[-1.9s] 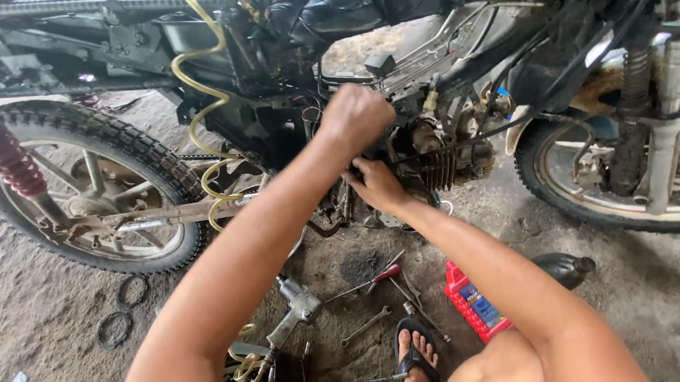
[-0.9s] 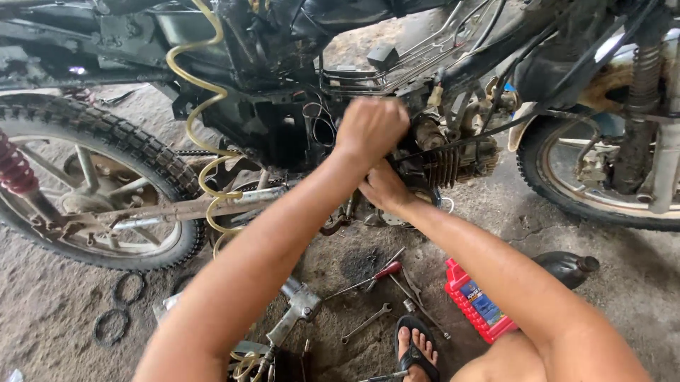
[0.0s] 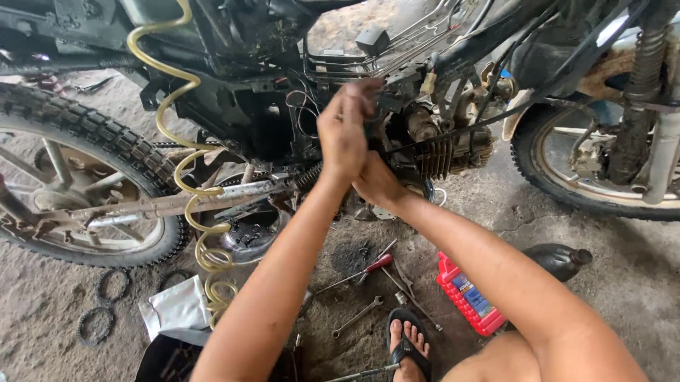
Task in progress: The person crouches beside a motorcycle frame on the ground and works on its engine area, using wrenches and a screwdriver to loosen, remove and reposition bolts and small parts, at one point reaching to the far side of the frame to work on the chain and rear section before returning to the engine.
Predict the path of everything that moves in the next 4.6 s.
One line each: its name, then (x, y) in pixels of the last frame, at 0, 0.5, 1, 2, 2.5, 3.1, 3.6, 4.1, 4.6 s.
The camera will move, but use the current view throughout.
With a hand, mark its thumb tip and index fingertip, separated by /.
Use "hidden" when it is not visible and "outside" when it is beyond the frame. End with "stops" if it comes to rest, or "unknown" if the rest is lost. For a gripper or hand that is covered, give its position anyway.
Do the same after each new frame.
metal T-handle socket wrench: (356, 122) (349, 138) (345, 140) (344, 143) (348, 136) (350, 126) (347, 144) (352, 138) (347, 126)
left hand: (367, 90)/(375, 90) (384, 97)/(359, 89) (391, 119)/(368, 111) (385, 80)/(384, 96) (402, 125)/(367, 117) (327, 81)/(348, 110) (370, 86)/(378, 92) (400, 130)/(377, 130) (318, 66)/(343, 107)

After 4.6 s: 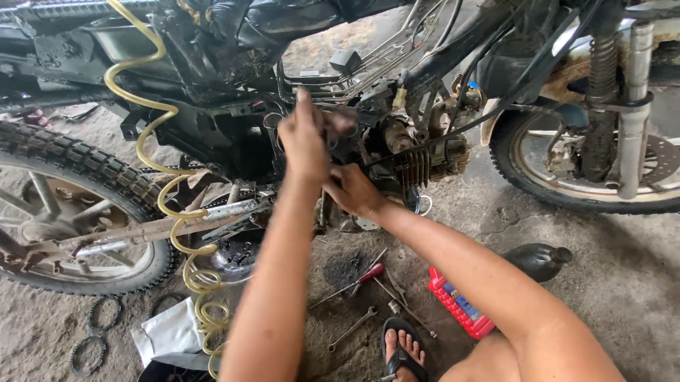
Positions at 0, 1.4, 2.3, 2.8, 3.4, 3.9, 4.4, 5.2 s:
metal T-handle socket wrench: (327, 143) (331, 136) (340, 153) (333, 141) (331, 142) (325, 150) (336, 138) (325, 148)
left hand: (293, 90)/(320, 126) (332, 102)/(337, 113) (344, 115)/(341, 123) (364, 132)/(348, 134) (286, 77)/(306, 102) (331, 115)/(323, 119) (365, 141)/(338, 153) (334, 82)/(331, 107)
right hand: (321, 181)/(328, 191) (322, 178)/(326, 179) (325, 178)/(326, 174) (326, 178)/(326, 164) (317, 178)/(322, 177) (314, 175)/(323, 182) (322, 174)/(321, 163) (317, 181)/(320, 190)

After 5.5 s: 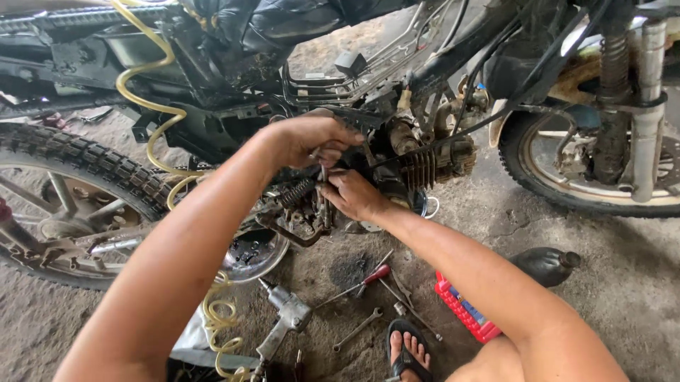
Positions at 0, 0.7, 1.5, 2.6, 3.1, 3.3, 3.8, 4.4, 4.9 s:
metal T-handle socket wrench: (323, 163) (328, 158) (335, 150) (325, 171) (347, 155) (339, 159) (339, 147) (340, 134) (328, 126)
left hand: (363, 133)/(356, 142) (385, 142)/(357, 133) (311, 96)/(324, 132) (347, 146)/(329, 140) (380, 135)/(356, 151) (366, 161)/(335, 158) (331, 104)/(357, 129) (340, 114)/(358, 130) (336, 150)/(337, 147)
right hand: (318, 189)/(324, 196) (325, 185)/(325, 187) (325, 184)/(324, 189) (318, 192)/(324, 197) (330, 187)/(327, 173) (328, 186)/(330, 179) (328, 193)/(334, 191) (344, 154)/(341, 137) (348, 127)/(322, 82)

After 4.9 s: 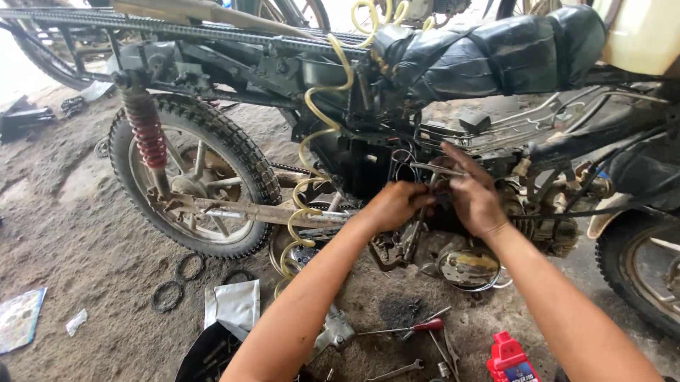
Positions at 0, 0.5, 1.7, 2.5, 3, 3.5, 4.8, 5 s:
metal T-handle socket wrench: (436, 177) (442, 184) (435, 190) (449, 199) (444, 201) (440, 200) (435, 201) (442, 207)
left hand: (434, 199)/(432, 197) (440, 206)/(437, 211) (438, 212)/(432, 211) (446, 221)/(437, 217) (443, 221)/(433, 224) (438, 225)/(432, 218) (437, 221)/(429, 225) (440, 224)/(428, 224)
right hand: (456, 184)/(447, 144) (443, 170)/(431, 153) (430, 171)/(444, 172) (423, 186)/(418, 171) (439, 199)/(437, 188) (425, 196)/(439, 182) (453, 189)/(431, 184) (428, 208)/(443, 197)

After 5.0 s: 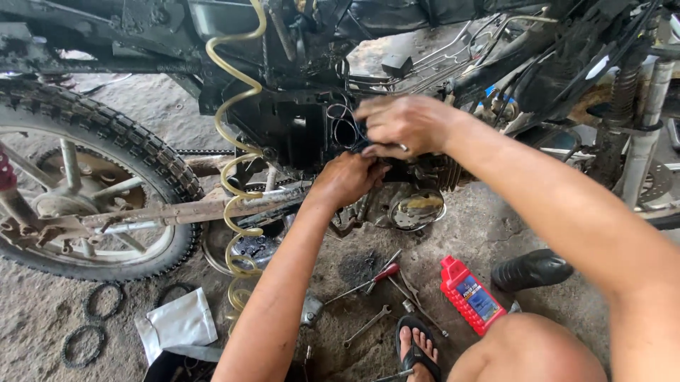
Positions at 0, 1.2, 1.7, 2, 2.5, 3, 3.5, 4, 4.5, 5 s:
metal T-handle socket wrench: (385, 149) (396, 140) (392, 138) (393, 147) (389, 151) (388, 135) (391, 141) (387, 134) (388, 133) (383, 138)
left hand: (386, 166)/(373, 169) (396, 164)/(385, 160) (394, 161)/(387, 156) (392, 164)/(385, 159) (390, 157)/(382, 157) (392, 159)/(381, 157) (392, 160)/(385, 155) (388, 156)/(378, 155) stops
right hand: (371, 153)/(384, 138) (375, 134)/(358, 113) (390, 139)/(383, 125) (381, 125)/(391, 125) (368, 116)/(391, 116) (377, 121)/(373, 104) (371, 143)/(384, 137) (380, 129)/(373, 115) (361, 131)/(341, 113) (394, 112)/(370, 105)

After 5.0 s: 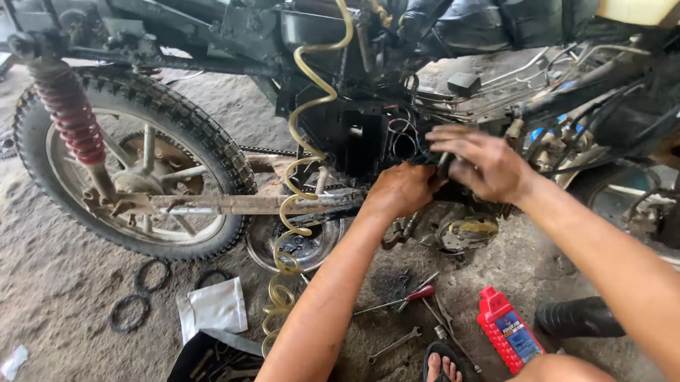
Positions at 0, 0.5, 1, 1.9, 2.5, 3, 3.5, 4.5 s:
metal T-handle socket wrench: (444, 161) (445, 168) (450, 166) (453, 166) (452, 162) (458, 156) (446, 172) (446, 170)
right hand: (462, 139)/(440, 128) (420, 145)/(442, 145) (433, 155)/(435, 127) (450, 179)/(455, 165) (450, 159)/(442, 139) (475, 120)/(446, 103) (444, 154)/(460, 157) (471, 142)/(427, 153)

